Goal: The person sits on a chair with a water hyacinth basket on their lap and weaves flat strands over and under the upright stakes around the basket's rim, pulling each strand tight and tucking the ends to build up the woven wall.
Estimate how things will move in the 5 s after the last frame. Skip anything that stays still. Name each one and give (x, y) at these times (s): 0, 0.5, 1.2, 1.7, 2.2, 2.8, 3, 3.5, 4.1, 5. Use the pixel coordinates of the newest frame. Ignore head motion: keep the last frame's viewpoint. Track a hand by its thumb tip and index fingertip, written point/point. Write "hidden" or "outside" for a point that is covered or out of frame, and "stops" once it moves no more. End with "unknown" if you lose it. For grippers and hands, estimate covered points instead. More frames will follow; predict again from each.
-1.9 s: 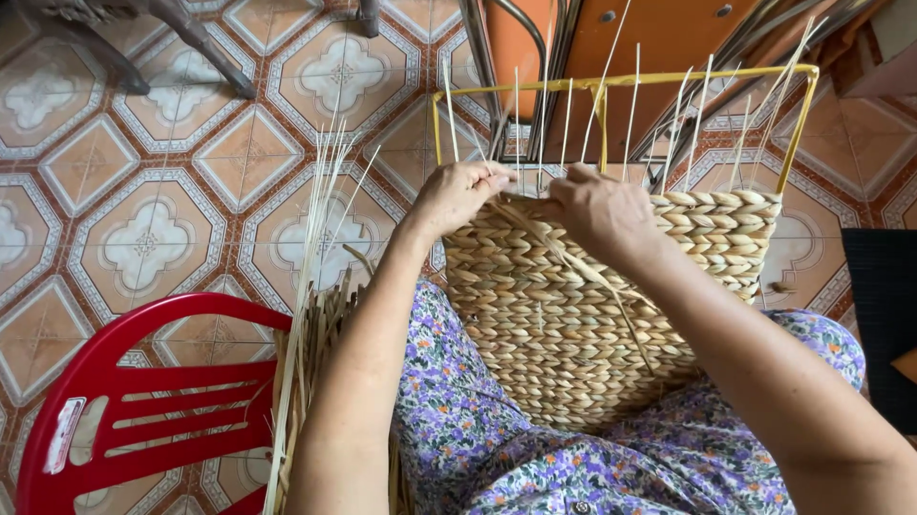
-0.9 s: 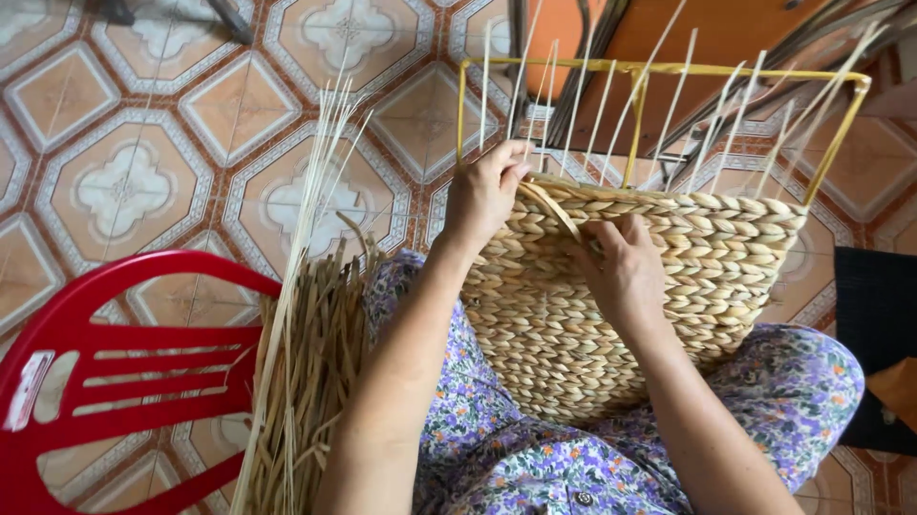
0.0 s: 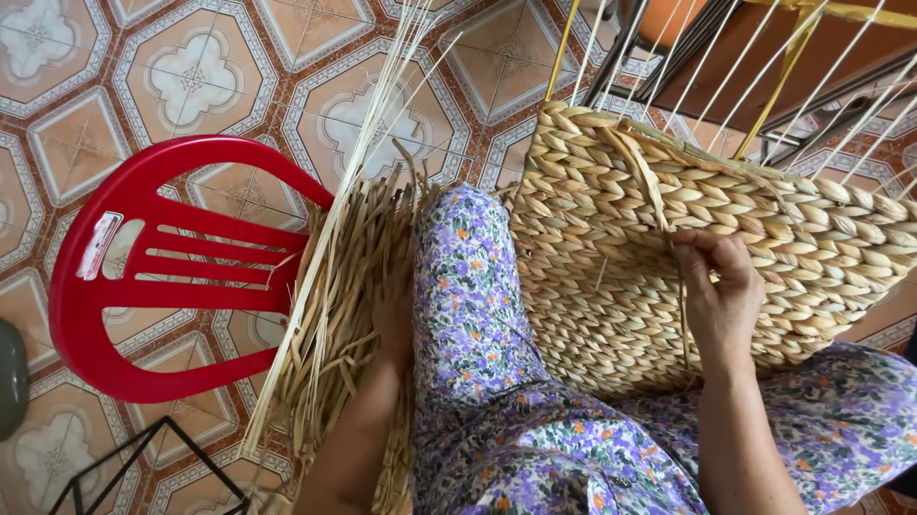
woven water hyacinth basket with yellow frame: (691, 222) (694, 229) (705, 233) (732, 239) (732, 239) (718, 245) (718, 244) (710, 243) (703, 247) (702, 244)
flat water hyacinth strand: (663, 222) (661, 221) (661, 212) (695, 234) (695, 234) (695, 234) (695, 234) (667, 175) (828, 84) (711, 153)
flat water hyacinth strand: hidden hidden (368, 307) (590, 215) outside (816, 216) (810, 204) (797, 220) (835, 302) (679, 257)
left hand: (418, 284)/(412, 262) (364, 265)/(359, 261) (396, 261)/(394, 256) (539, 242)/(545, 239) (477, 169)/(483, 148) (617, 137)/(616, 128) (611, 142)/(611, 137) (633, 119)/(628, 115) (623, 129)/(628, 124) (672, 122)/(662, 134)
right hand: (684, 246)/(681, 237) (677, 242)/(678, 232) (679, 238)/(672, 230) (635, 207)/(623, 190) outside (651, 130)/(664, 125) (635, 139)/(643, 119) (646, 194)/(664, 193) (653, 122)/(677, 88) (683, 157)/(716, 168)

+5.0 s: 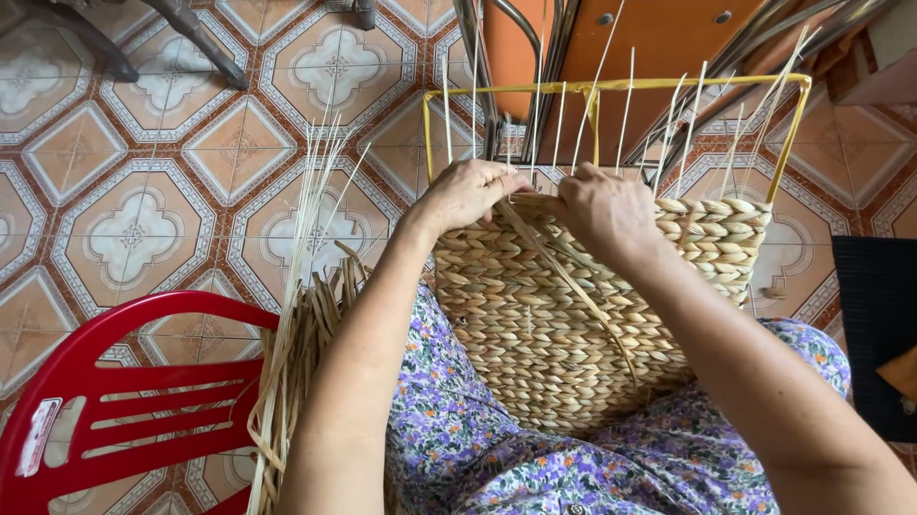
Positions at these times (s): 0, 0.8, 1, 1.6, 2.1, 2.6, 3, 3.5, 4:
flat water hyacinth strand: (573, 286) (658, 200) (684, 172) (662, 80) (555, 210) hidden hidden hidden hidden
left hand: (526, 181)/(525, 189) (516, 205)/(529, 198) (523, 189)/(520, 191) (524, 185)/(525, 177) (540, 186)/(545, 191) (537, 175)/(528, 174) (552, 184)/(539, 190) (541, 189)/(542, 185) (559, 179)/(563, 184)
right hand: (549, 203)/(578, 204) (556, 193)/(546, 180) (551, 185)/(546, 153) (574, 177)/(563, 181) (565, 202)/(578, 200) (552, 228)/(567, 221) (566, 176)/(577, 167) (578, 161)/(570, 160) (574, 195)/(593, 181)

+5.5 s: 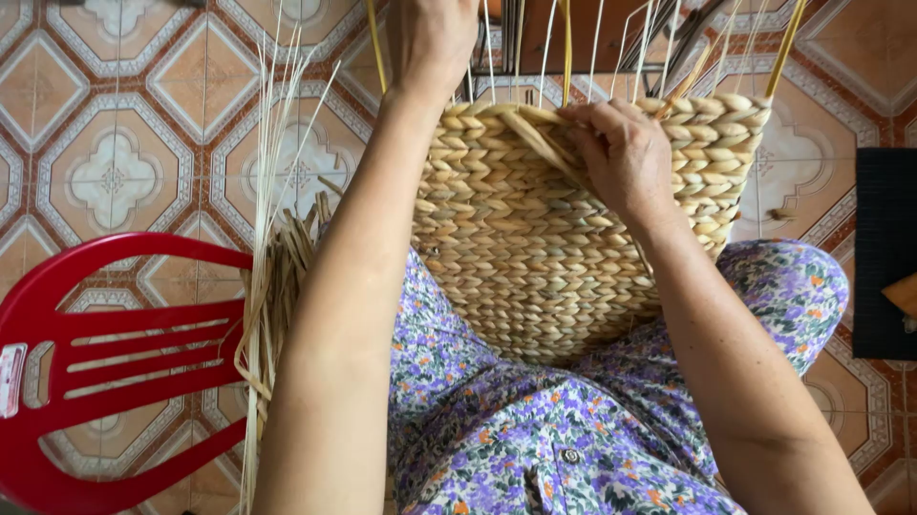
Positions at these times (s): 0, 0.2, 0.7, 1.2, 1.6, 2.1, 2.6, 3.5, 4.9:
right hand: (575, 129)/(571, 115) (584, 145)/(591, 116) (559, 152)/(573, 142) (567, 103)/(561, 92) (595, 83)/(585, 94) (575, 127)/(592, 113) (569, 151)/(584, 132) (592, 87)/(584, 80) (630, 129)/(629, 123)

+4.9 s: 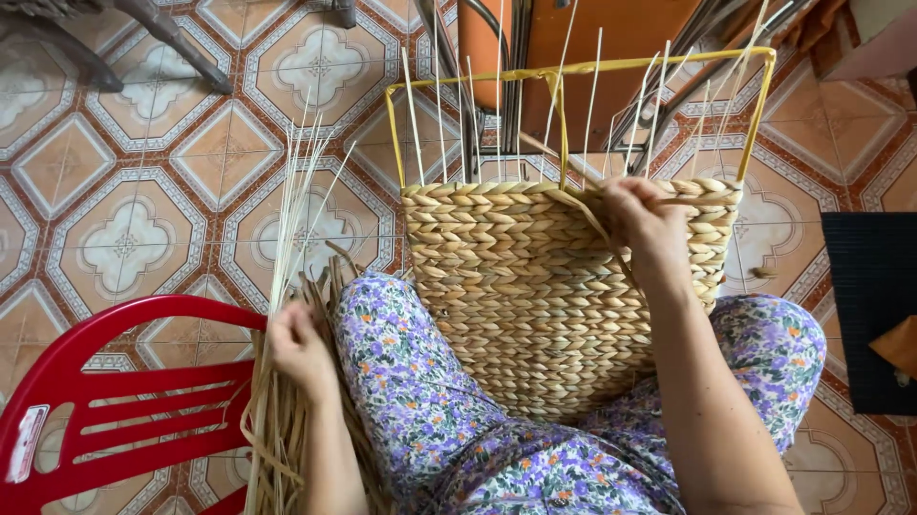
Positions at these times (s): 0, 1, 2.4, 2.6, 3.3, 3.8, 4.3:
woven water hyacinth basket with yellow frame: (570, 250) (581, 245) (575, 255) (575, 250) (580, 253) (553, 268) (560, 273)
long pale water hyacinth strand: (298, 329) (300, 271) (793, 326) (759, 331) (797, 348) (760, 392) (765, 395)
left hand: (296, 311)/(300, 301) (290, 317)/(297, 303) (564, 220)/(568, 211) (462, 165)/(447, 143) (418, 173)/(436, 171) (406, 171)/(424, 175) (411, 179)/(427, 185)
right hand: (611, 193)/(610, 187) (756, 211)/(758, 209) (844, 184)/(852, 180) (760, 175)/(771, 165) (728, 223)/(726, 222) (710, 243)/(708, 242) (703, 243)/(700, 238)

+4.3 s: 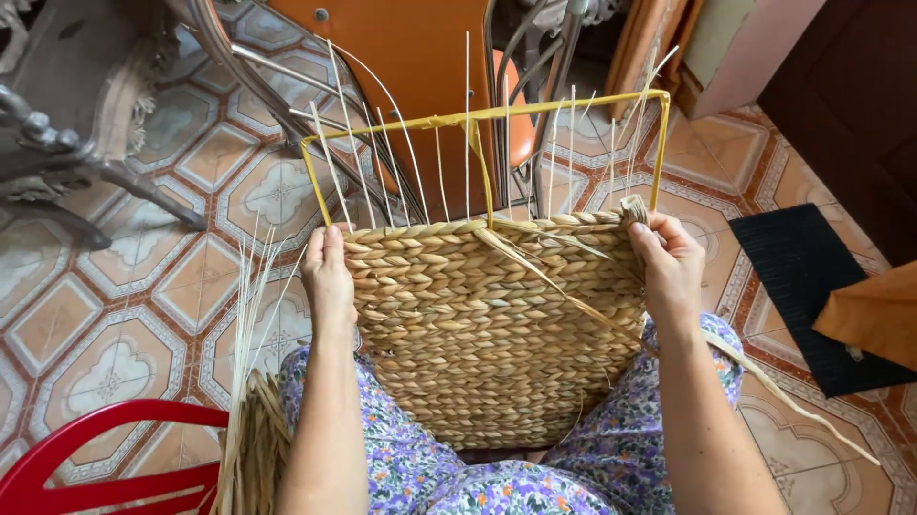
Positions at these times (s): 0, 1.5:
long pale water hyacinth strand: (752, 372) (629, 261)
left hand: (329, 228)/(350, 232) (474, 202)/(482, 216)
right hand: (636, 227)/(632, 223) (500, 212)/(505, 197)

